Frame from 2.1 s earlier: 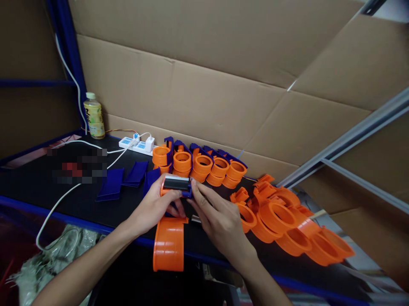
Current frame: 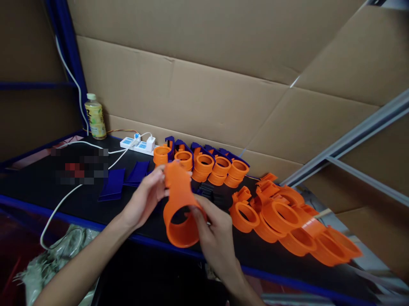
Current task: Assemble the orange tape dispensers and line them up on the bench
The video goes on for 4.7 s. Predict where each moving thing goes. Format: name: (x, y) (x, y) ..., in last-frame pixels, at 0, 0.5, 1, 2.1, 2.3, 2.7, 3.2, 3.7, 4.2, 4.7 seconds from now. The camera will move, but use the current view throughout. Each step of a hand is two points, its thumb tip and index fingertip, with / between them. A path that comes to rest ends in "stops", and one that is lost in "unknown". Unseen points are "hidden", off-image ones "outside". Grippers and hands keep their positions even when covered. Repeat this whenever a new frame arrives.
orange tape dispenser body: (181, 208) (152, 186) (138, 184) (157, 188) (157, 188) (164, 194) (170, 201) (171, 204) (171, 203) (184, 222)
blue plastic cover plate: hidden hidden (158, 183) (169, 177) (173, 165) (180, 179) (183, 184) (184, 186) (184, 185) (196, 241)
small blue end cap: (157, 167) (125, 150) (118, 147) (145, 158) (146, 158) (152, 163) (157, 169) (158, 171) (162, 171) (168, 227)
left hand: (166, 169)/(179, 166) (125, 144)/(156, 147) (118, 139)/(149, 146) (150, 155)/(167, 156) (153, 155)/(165, 157) (160, 161)/(164, 153) (164, 166)/(167, 160) (165, 167)/(167, 163) (171, 171)/(168, 164) (181, 250)/(192, 190)
right hand: (193, 205)/(183, 195) (171, 190)/(162, 196) (164, 195)/(157, 191) (166, 184)/(164, 175) (186, 169)/(182, 161) (193, 188)/(190, 182) (197, 196)/(193, 192) (198, 199)/(194, 194) (198, 200)/(194, 195) (206, 222)/(203, 207)

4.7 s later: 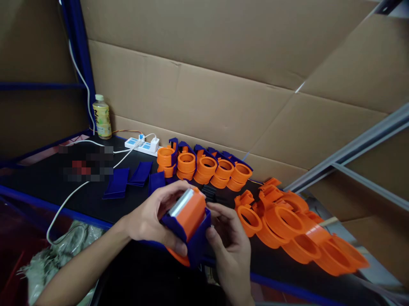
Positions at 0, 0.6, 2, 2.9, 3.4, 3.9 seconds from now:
orange tape dispenser body: (189, 221) (184, 229) (211, 213) (259, 182) (254, 185) (254, 185)
blue plastic cover plate: (199, 241) (200, 250) (218, 195) (258, 173) hidden hidden
small blue end cap: (173, 226) (168, 247) (196, 179) hidden hidden hidden
left hand: (185, 249)/(196, 191) (175, 287)/(201, 209) (196, 194)/(196, 176) (196, 198)/(207, 200) (193, 195)/(204, 198) (189, 190)/(200, 193)
right hand: (209, 224)/(207, 209) (210, 231)/(210, 229) (225, 211)/(223, 193) (254, 169)/(258, 172) unknown

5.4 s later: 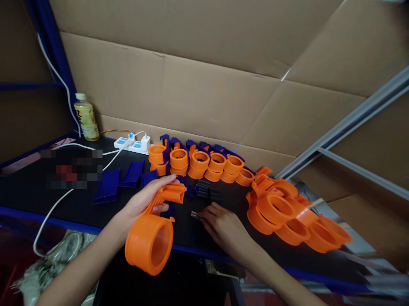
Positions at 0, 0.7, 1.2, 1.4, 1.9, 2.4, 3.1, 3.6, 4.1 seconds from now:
orange tape dispenser body: (153, 231) (168, 222) (179, 237) (180, 237) (170, 214) (156, 207) (157, 213) (164, 210) (179, 221)
serrated metal blade: (196, 215) (198, 214) (196, 192) (191, 190) (176, 172) (169, 167) (174, 170) (171, 168) (180, 176)
black plastic roller: hidden hidden hidden hidden hidden hidden hidden (209, 181) (183, 182)
left hand: (175, 174)/(178, 181) (179, 201)/(181, 173) (194, 207)/(194, 186) (196, 207)/(195, 185) (178, 176)/(179, 173) (168, 168)/(172, 167) (174, 174)/(174, 172) (174, 174)/(172, 170) (190, 189)/(189, 179)
right hand: (203, 218)/(198, 218) (206, 211)/(204, 213) (205, 192)/(200, 195) (197, 190)/(195, 190) (191, 176)/(183, 166) (198, 197)/(190, 183) (207, 194)/(204, 191) (212, 183)/(210, 178) (193, 190)/(186, 179)

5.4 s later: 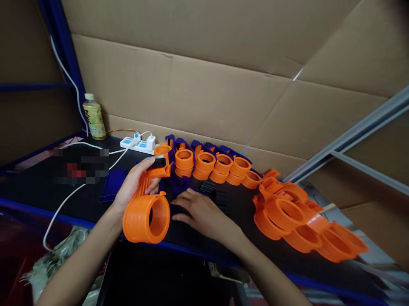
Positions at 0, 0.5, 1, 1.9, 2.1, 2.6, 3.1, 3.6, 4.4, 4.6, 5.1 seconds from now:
orange tape dispenser body: (148, 207) (158, 211) (168, 218) (169, 222) (171, 223) (165, 229) (167, 237) (202, 226) (192, 187) (187, 191) (139, 186)
blue plastic cover plate: (155, 179) (155, 179) (155, 179) (155, 179) (155, 179) (155, 179) (155, 179) (155, 179) (158, 185) (159, 186) (160, 188)
small blue end cap: hidden (194, 183) (198, 173) (190, 187) (192, 187) (190, 188) (190, 193) (200, 180) (165, 164) (157, 161) (120, 151)
serrated metal blade: (160, 157) (168, 163) (176, 169) (182, 172) (184, 174) (184, 177) (180, 178) (183, 169) hidden hidden hidden
black plastic roller: (159, 162) (167, 169) (174, 175) (180, 179) (182, 180) (182, 182) (179, 185) (186, 177) hidden hidden hidden
left hand: (156, 156)/(156, 172) (166, 162)/(167, 173) (175, 168)/(182, 176) (179, 171)/(182, 178) (183, 174)/(183, 182) (180, 175)/(180, 183) (185, 193)/(184, 186) (178, 185)/(190, 169) (164, 163)/(178, 161) (160, 156)/(176, 153) (119, 142)/(146, 143)
right hand: (174, 216)/(170, 205) (193, 190)/(191, 184) (201, 179)/(198, 176) (194, 194)/(186, 176) (193, 195)/(189, 179) (189, 197)/(189, 180) (192, 201)/(190, 185) (196, 190)/(195, 165) (202, 185)/(194, 179) (193, 182)/(178, 182) (171, 195)/(157, 190)

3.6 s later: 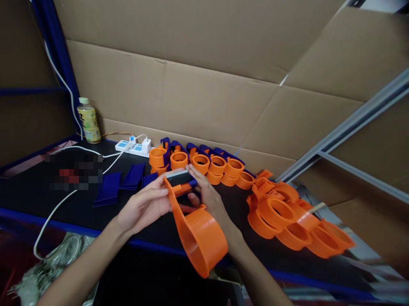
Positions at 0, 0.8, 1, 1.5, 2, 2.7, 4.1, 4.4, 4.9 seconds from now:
orange tape dispenser body: (195, 227) (186, 189) (181, 193) (134, 189) (143, 185) (175, 180) (171, 197) (170, 201) (170, 203)
blue plastic cover plate: (149, 181) (153, 187) (154, 189) (155, 191) (164, 181) (181, 162) (188, 197) (187, 201) (186, 204)
small blue end cap: (193, 182) (159, 167) (152, 164) (116, 155) (123, 155) (154, 171) (165, 215) (164, 220) (164, 222)
serrated metal blade: (177, 172) hidden hidden hidden hidden hidden (161, 196) (160, 199) (162, 201)
left hand: (171, 187)/(183, 172) (158, 166)/(172, 164) (154, 159)/(170, 156) (114, 146)/(141, 146) (121, 147)/(144, 149) (161, 171)/(153, 157) (180, 218)/(172, 177) (175, 220)/(175, 181) (174, 224)/(177, 181)
right hand: (191, 192)/(189, 168) (195, 187)/(187, 181) (186, 184)/(172, 184) (167, 197)/(153, 193) (171, 182)/(172, 183) (195, 173)/(193, 157) (189, 186)/(185, 181) (190, 188)/(186, 184) (190, 192)/(189, 187)

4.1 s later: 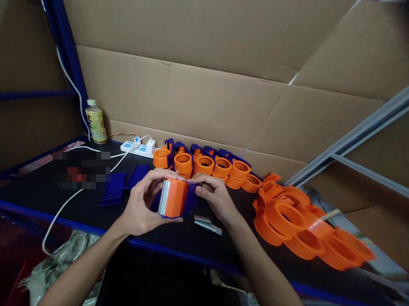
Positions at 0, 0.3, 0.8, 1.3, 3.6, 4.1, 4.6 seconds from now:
orange tape dispenser body: (174, 198) (173, 203) (173, 205) (178, 189) (260, 174) stops
blue plastic cover plate: (190, 199) (190, 203) (189, 206) (178, 172) (261, 164) stops
small blue end cap: (167, 217) (167, 222) (167, 224) (150, 175) (250, 161) stops
left hand: (182, 220)/(175, 179) (178, 222)/(177, 182) (176, 226)/(179, 183) (165, 176)/(152, 159) (185, 188)/(195, 194) (186, 191)/(196, 195) (186, 191)/(196, 196)
right hand: (192, 188)/(188, 182) (192, 190)/(189, 185) (192, 194)/(191, 189) (185, 198)/(183, 174) (266, 163)/(268, 162) (272, 167)/(272, 164) (285, 167)/(288, 165)

